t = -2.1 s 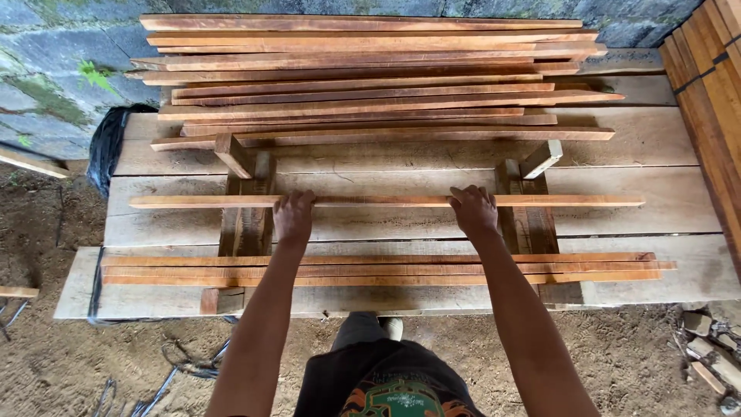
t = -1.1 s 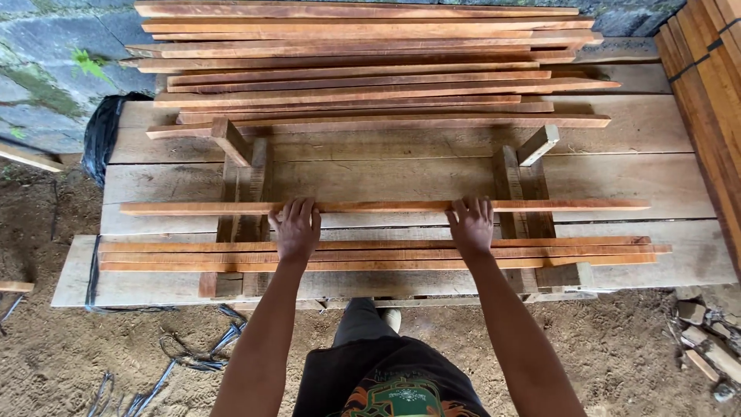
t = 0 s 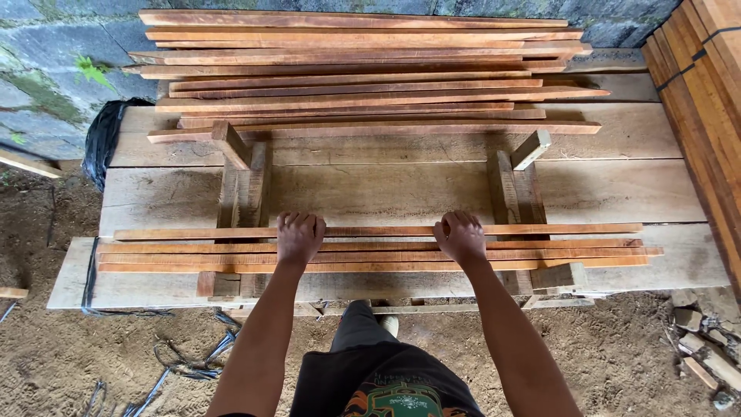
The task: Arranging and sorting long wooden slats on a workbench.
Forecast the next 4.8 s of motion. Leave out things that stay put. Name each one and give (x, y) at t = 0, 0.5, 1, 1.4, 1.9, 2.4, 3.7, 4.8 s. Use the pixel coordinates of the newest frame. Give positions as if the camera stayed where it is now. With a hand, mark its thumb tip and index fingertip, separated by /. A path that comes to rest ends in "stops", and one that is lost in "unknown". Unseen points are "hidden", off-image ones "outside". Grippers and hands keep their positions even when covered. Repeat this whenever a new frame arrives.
light orange wooden slat: (366, 36) (366, 36) (366, 36) (366, 36) (356, 46) (369, 81) (380, 167) (382, 182)
left hand: (319, 219)/(315, 228) (319, 204)/(310, 222) (313, 107)/(307, 114) (303, 53)/(301, 31) (300, 52)/(294, 40) (317, 90)/(294, 67) (323, 155)/(316, 159) (316, 189)/(312, 177)
right hand: (440, 225)/(446, 228) (434, 204)/(441, 213) (438, 101)/(440, 107) (438, 41)/(439, 19) (431, 52)/(436, 36) (466, 91)/(467, 74) (439, 161)/(442, 163) (444, 185)/(449, 178)

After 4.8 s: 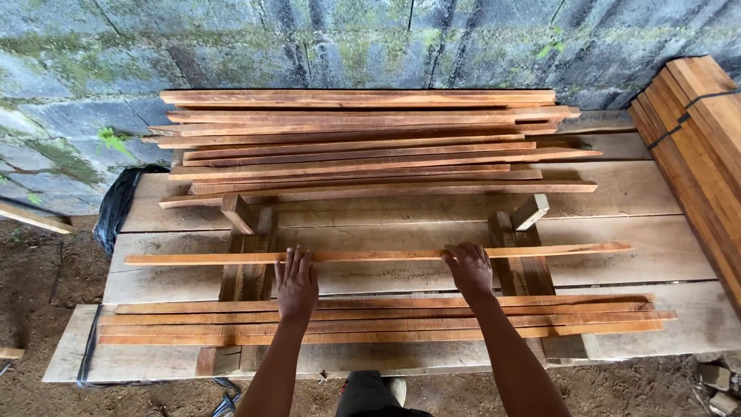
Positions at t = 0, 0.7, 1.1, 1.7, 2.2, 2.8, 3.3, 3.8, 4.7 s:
light orange wooden slat: (380, 255) (382, 270) (384, 281) (382, 288) (381, 297) stops
long brown wooden slat: (361, 101) (361, 101) (361, 101) (361, 101) (361, 101) (361, 101) (361, 101) (358, 113) (365, 217)
left hand: (313, 266)/(310, 253) (316, 274)/(312, 263) (315, 276)/(311, 278) (320, 278)/(315, 286) (317, 274)/(313, 291) (315, 193)/(310, 197) (305, 113)/(303, 98) (312, 123)/(307, 108) (314, 222)/(291, 213)
right hand: (442, 258)/(447, 251) (444, 275)/(453, 265) (442, 279)/(450, 276) (445, 277)/(451, 284) (443, 268)/(450, 286) (439, 190)/(441, 191) (428, 110)/(428, 96) (422, 114)/(430, 105) (450, 222)/(470, 209)

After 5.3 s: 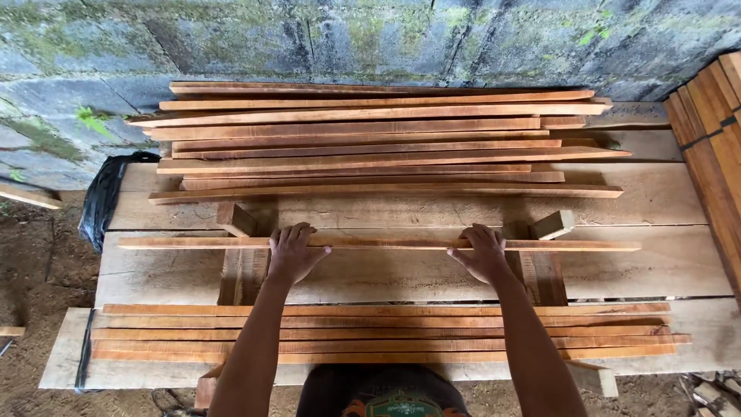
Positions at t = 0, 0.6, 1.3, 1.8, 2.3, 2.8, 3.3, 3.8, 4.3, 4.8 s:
long brown wooden slat: (380, 243) (383, 255) (378, 278) (379, 287) (378, 302) (376, 304) (374, 294) stops
left hand: (329, 249)/(315, 232) (324, 259)/(314, 243) (314, 283)/(304, 279) (316, 288)/(314, 279) (312, 287)/(312, 290) (314, 283)/(310, 296) (314, 277)/(308, 287) (315, 183)/(312, 186) (320, 104)/(314, 90) (311, 108)/(308, 94)
right hand: (450, 252)/(460, 239) (456, 264)/(463, 244) (460, 284)/(472, 274) (460, 297)/(466, 280) (462, 290)/(467, 302) (434, 320)/(453, 308) (431, 282)/(447, 291) (443, 179)/(446, 179) (431, 97)/(439, 84) (439, 117)/(446, 96)

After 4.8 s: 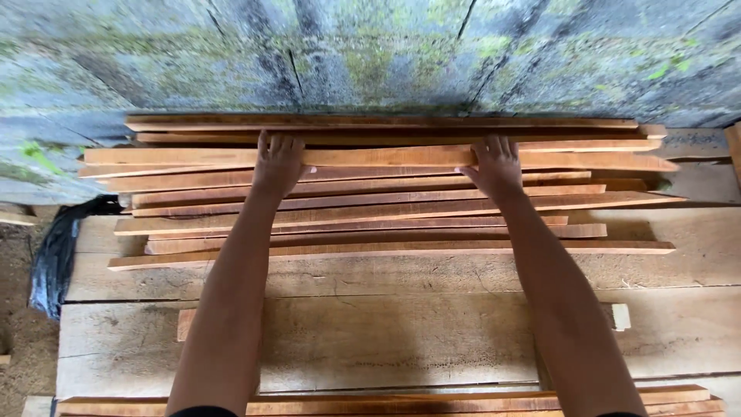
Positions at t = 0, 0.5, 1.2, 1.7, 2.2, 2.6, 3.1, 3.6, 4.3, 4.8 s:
orange slat with tapered end: (380, 156) (376, 234) (381, 326) (387, 327) (390, 353) (394, 375) (392, 389) (396, 379) stops
left hand: (302, 162)/(297, 148) (314, 260)/(285, 238) (324, 349)/(310, 327) (318, 345)/(312, 325) (319, 375)/(310, 359) (317, 395)/(311, 393) (315, 390)/(308, 403) (322, 354)/(309, 364) (312, 210)/(308, 191) (316, 210)/(307, 195)
right hand: (464, 173)/(474, 149) (485, 256)/(516, 232) (476, 348)/(493, 331) (480, 338)/(482, 323) (481, 379)/(488, 356) (487, 385)/(495, 388) (484, 390)/(499, 399) (477, 343)/(488, 345) (461, 204)/(465, 180) (450, 206)/(462, 185)

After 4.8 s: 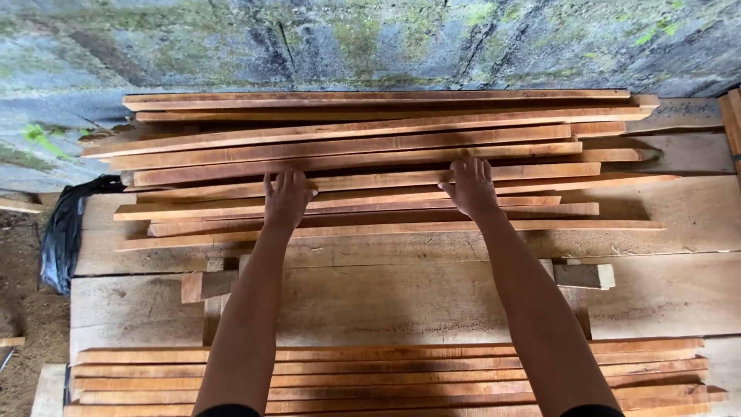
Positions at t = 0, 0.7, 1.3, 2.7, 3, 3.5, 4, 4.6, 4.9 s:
shorter reddish-brown wooden slat: (369, 182) (364, 240) (376, 324) (382, 366) (387, 366) (391, 385) (389, 393) (392, 386) (396, 391)
left hand: (309, 195)/(300, 180) (295, 258)/(272, 243) (316, 340)/(298, 327) (310, 361)/(307, 360) (324, 359)/(302, 362) (309, 382)/(298, 367) (309, 398)/(299, 374) (310, 389)/(300, 367) (310, 389)/(300, 367)
right hand: (442, 188)/(453, 166) (479, 248)/(503, 227) (461, 331)/(489, 315) (478, 350)/(486, 355) (469, 361)/(493, 363) (485, 380)/(495, 376) (482, 390)/(493, 375) (458, 412)/(483, 368) outside/(472, 375)

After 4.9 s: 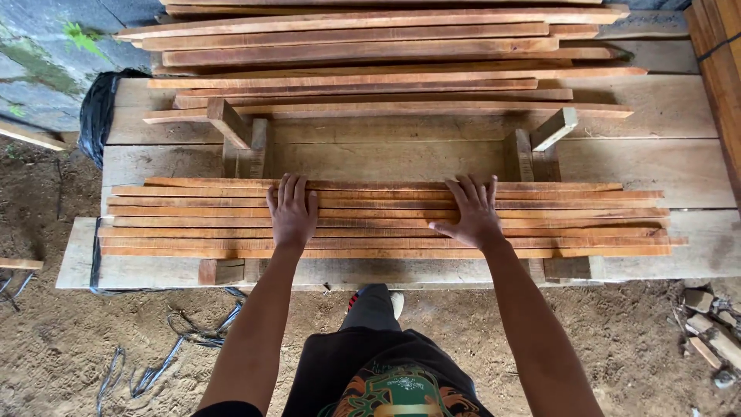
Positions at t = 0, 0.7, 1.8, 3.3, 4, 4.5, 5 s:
orange slat with tapered end: (387, 195) (387, 195) (387, 195) (376, 200) (384, 176) (388, 167) (392, 165)
shorter reddish-brown wooden slat: (383, 185) (378, 187) (380, 149) stops
left hand: (313, 194)/(305, 179) (319, 200)/(315, 181) (321, 143)/(314, 146) (324, 209)/(322, 199) (328, 187)/(330, 170) (327, 188)/(333, 151) (310, 173)/(321, 151)
right hand: (432, 228)/(446, 180) (446, 200)/(451, 180) (435, 159)/(453, 144) (435, 208)/(434, 195) (438, 174)/(439, 176) (444, 187)/(447, 149) (448, 171)/(445, 153)

